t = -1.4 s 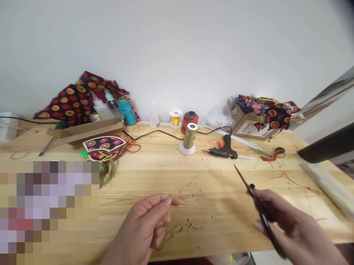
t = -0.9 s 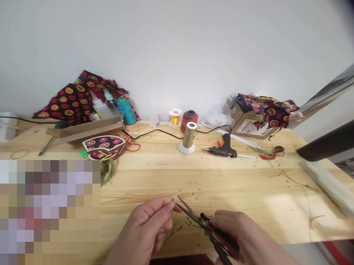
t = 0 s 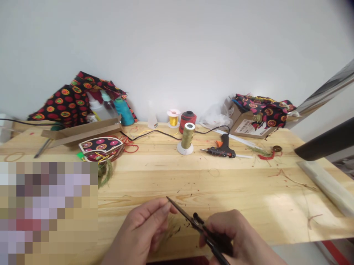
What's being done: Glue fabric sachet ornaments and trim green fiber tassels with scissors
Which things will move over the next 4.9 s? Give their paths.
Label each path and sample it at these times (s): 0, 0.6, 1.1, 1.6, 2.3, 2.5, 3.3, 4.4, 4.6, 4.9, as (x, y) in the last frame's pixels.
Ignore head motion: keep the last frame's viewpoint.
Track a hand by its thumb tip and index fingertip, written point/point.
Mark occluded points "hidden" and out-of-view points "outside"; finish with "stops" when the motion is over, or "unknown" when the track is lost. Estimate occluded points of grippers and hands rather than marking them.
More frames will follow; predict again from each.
black-handled scissors: (204, 231) (244, 221) (269, 197) (275, 200) stops
small green fiber tassel: (171, 208) (159, 193) (162, 197) (178, 200) (177, 202) (178, 201) (174, 206) (166, 197) (161, 194) (150, 185)
left hand: (174, 203)/(173, 217) (161, 193)/(163, 195) (162, 193)/(169, 198) (144, 188)/(175, 193) (142, 207)/(179, 194) (149, 206)/(178, 193) (175, 206)/(181, 199) (169, 199)/(169, 211) (164, 196)/(164, 205) (157, 191)/(156, 198)
right hand: (204, 261)/(207, 264) (239, 234)/(242, 234) (266, 194)/(273, 201) (175, 205)/(177, 203) (163, 211)/(167, 216) (164, 213)/(168, 222) (177, 204)/(180, 217) (207, 211)/(195, 213) (202, 208)/(199, 217) (211, 185)/(211, 191)

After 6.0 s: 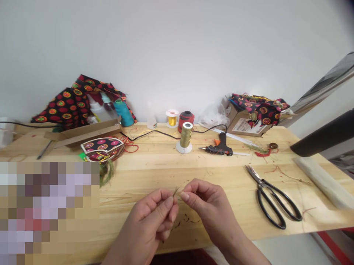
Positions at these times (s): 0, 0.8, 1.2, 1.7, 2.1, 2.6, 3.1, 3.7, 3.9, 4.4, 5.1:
small green fiber tassel: (175, 195) (178, 195) (178, 197) (178, 198) (181, 199) (179, 196) (182, 198) (181, 191) (176, 181) (165, 164) (143, 158)
left hand: (176, 194)/(175, 206) (180, 197)/(181, 214) (181, 198)/(177, 216) (182, 198)/(177, 219) (184, 199)/(184, 218) (182, 195)/(186, 213) (185, 198)/(188, 213) (186, 194)/(190, 209) (180, 184)/(184, 188) (166, 158)/(167, 149) (150, 162)/(150, 163)
right hand: (180, 195)/(182, 201) (181, 193)/(183, 201) (186, 185)/(181, 197) (178, 201)/(178, 198) (180, 197)/(186, 202) (181, 192)/(185, 200) (183, 191)/(187, 198) (187, 179)/(182, 187) (195, 167)/(187, 161) (171, 172)/(172, 189) (197, 167)/(196, 177)

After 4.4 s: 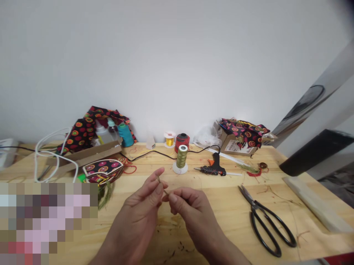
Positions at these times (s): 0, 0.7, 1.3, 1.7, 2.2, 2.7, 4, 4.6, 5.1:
black-handled scissors: (263, 216) (263, 216) (263, 216) (263, 216) (263, 216) (263, 216) (247, 199) (243, 218) (193, 234)
small green fiber tassel: (163, 188) (143, 182) (180, 208) (185, 204) (172, 209) (173, 198) (166, 208) (168, 206) (167, 208)
left hand: (164, 183)/(165, 173) (150, 186)/(150, 187) (174, 199)/(181, 181) unknown
right hand: (168, 196)/(169, 213) (192, 190)/(191, 200) (185, 201)/(182, 216) (196, 187)/(196, 199) (183, 195)/(179, 210) (177, 195)/(176, 211) (247, 207)/(244, 204) (244, 239)/(235, 218) outside/(193, 260)

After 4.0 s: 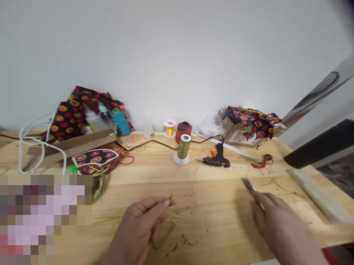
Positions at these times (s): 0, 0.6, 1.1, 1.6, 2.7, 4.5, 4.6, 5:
black-handled scissors: (254, 193) (251, 213) (199, 232) (196, 230) (254, 210) (262, 207) stops
small green fiber tassel: (168, 202) (170, 200) (169, 203) (172, 208) (151, 189) hidden (153, 201) (161, 202)
left hand: (172, 199)/(174, 204) (172, 200)/(172, 202) (173, 202)/(173, 206) (178, 206)/(180, 207) (155, 190)/(154, 189) unknown
right hand: (254, 201)/(248, 196) (250, 233)/(240, 211) outside/(196, 255) (194, 260)/(201, 257) (252, 218)/(247, 209) unknown

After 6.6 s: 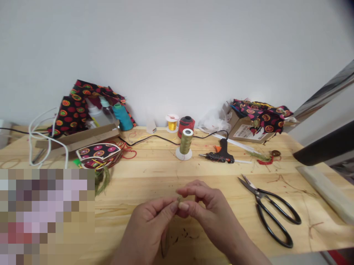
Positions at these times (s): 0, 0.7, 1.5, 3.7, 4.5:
small green fiber tassel: (178, 202) (181, 200) (182, 202) (174, 200) (169, 196)
left hand: (181, 201)/(184, 214) (183, 202)/(188, 210) (185, 203)/(183, 225) (183, 207)/(180, 216) (178, 204)/(175, 214)
right hand: (181, 202)/(178, 195) (186, 193)/(189, 204) (182, 203)/(183, 201) unknown

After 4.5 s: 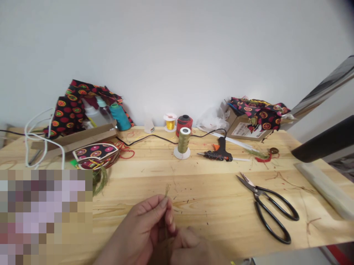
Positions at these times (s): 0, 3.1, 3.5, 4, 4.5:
black-handled scissors: (264, 201) (201, 231) (195, 228) stops
small green fiber tassel: (166, 194) (165, 202) (166, 208) stops
left hand: (175, 203)/(172, 212) (167, 203)/(168, 214) (173, 208)/(174, 223) (174, 208)/(176, 216) (174, 207)/(175, 220)

